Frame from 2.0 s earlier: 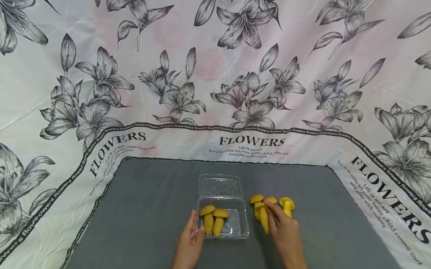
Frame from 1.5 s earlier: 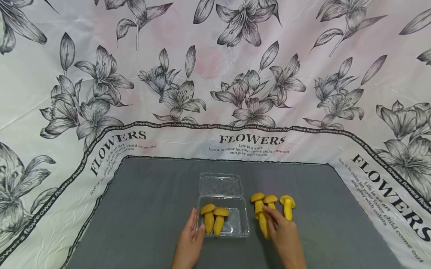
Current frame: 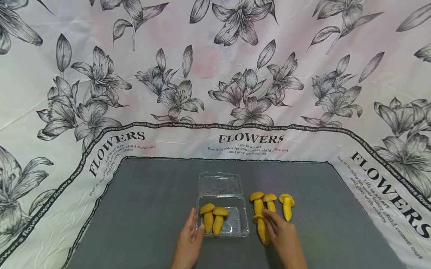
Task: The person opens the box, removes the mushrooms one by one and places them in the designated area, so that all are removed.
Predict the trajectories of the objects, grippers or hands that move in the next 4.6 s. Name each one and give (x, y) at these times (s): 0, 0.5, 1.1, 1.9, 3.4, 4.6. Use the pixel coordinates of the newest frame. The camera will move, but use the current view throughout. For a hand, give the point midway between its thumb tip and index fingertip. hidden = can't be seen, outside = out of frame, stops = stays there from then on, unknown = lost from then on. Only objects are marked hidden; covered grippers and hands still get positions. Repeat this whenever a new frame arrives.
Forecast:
right hand: (266, 214) (266, 206) (242, 203) (224, 210) (225, 209) (229, 208)

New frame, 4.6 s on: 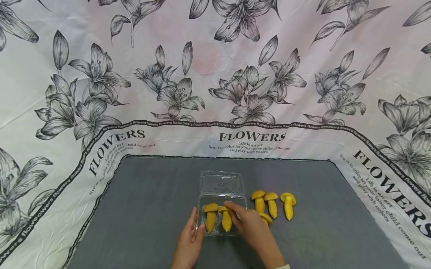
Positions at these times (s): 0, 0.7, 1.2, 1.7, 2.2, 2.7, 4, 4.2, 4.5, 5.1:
yellow mushroom: (226, 218) (247, 215) (263, 214) (277, 218) (281, 223) (280, 225) (281, 231) stops
right hand: (230, 207) (251, 205) (269, 204) (281, 208) (284, 214) (282, 216) (283, 219) (283, 219) (287, 217) (285, 211)

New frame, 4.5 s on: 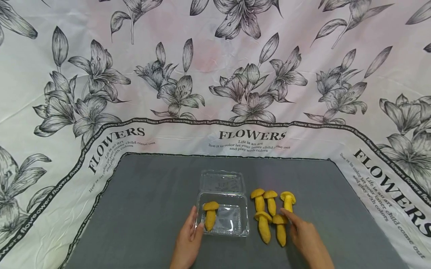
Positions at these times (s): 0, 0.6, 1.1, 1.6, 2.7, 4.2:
right hand: (287, 216) (285, 210) (279, 202) (259, 195) (212, 210) (212, 208)

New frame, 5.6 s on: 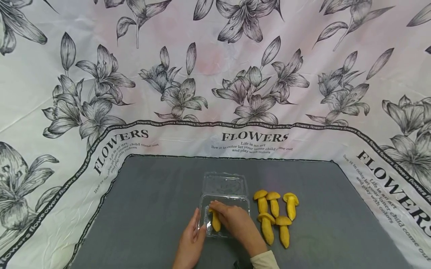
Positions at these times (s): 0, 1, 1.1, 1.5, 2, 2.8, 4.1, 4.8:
yellow mushroom: (215, 218) (226, 215) (228, 214) (234, 213) (247, 211) (270, 209) (299, 219) (299, 225)
right hand: (216, 208) (227, 203) (229, 203) (236, 202) (249, 200) (272, 199) (300, 208) (300, 215)

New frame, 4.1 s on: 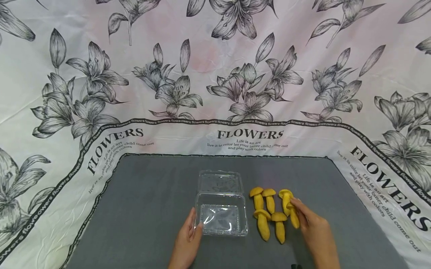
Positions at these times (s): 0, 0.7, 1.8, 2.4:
yellow mushroom: (294, 215) (294, 221) (295, 228) (294, 229)
right hand: (295, 204) (295, 211) (296, 217) (295, 218)

